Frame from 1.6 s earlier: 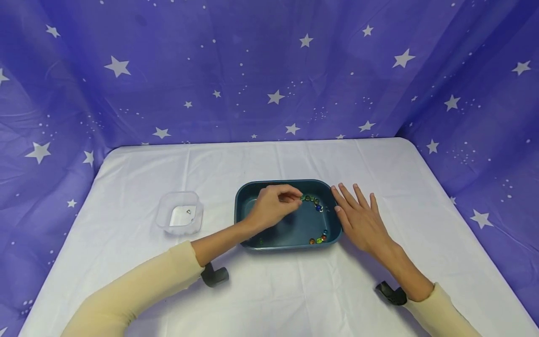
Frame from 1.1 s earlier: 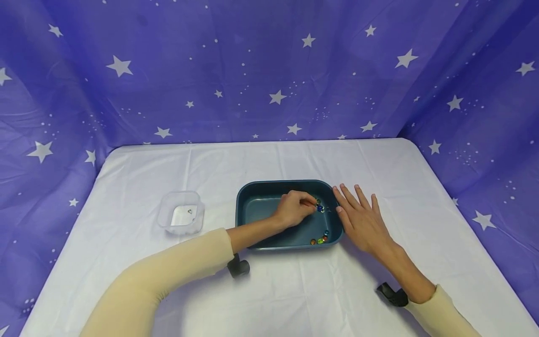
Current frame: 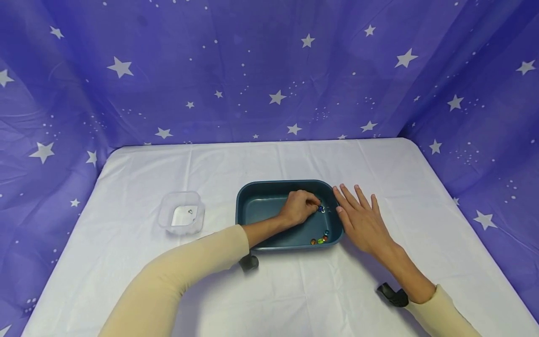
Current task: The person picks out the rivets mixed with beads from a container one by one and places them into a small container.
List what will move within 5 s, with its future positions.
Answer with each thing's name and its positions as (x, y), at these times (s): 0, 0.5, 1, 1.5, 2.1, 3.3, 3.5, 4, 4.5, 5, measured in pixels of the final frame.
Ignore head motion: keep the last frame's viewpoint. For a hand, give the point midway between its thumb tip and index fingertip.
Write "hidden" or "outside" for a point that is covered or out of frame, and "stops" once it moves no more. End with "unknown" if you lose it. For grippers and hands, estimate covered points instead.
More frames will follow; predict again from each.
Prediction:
small silver rivet: (318, 208) (318, 208) (319, 206) (318, 198) (290, 186) (174, 201) (173, 201) (195, 207) stops
left hand: (319, 206) (318, 208) (320, 206) (317, 197) (289, 188) (174, 198) (173, 199) (174, 199) (184, 194) (264, 200)

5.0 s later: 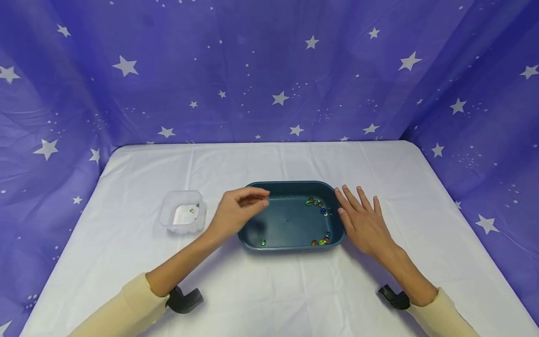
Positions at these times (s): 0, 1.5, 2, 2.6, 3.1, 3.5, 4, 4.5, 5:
small silver rivet: (330, 211) (330, 211) (330, 211) (325, 208) (325, 208) (326, 201) (313, 182) (284, 179) (242, 180)
left hand: (266, 201) (325, 204) (324, 205) (325, 208) (325, 207) (327, 200) (314, 182) (284, 180) (241, 181)

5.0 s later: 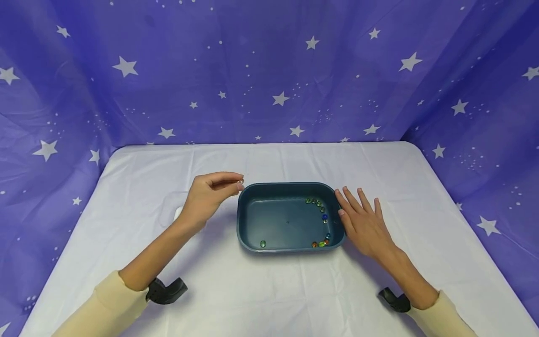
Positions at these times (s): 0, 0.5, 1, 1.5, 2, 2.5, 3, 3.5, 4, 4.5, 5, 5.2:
small silver rivet: (242, 182) (188, 188) (174, 198) (177, 220) stops
left hand: (241, 182) (188, 189) (173, 200) (170, 203) (181, 200) (226, 203) (280, 207) (317, 220) (327, 223) (327, 222) stops

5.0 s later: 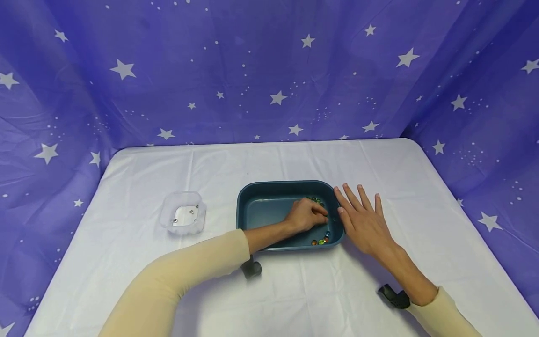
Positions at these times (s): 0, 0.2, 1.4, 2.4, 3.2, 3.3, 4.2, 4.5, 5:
small silver rivet: (326, 219) (326, 219) (322, 210) (268, 187) (195, 188) (185, 191) (192, 216) stops
left hand: (328, 217) (328, 217) (322, 210) (266, 188) (194, 190) (184, 192) (169, 201) (169, 201) (180, 198)

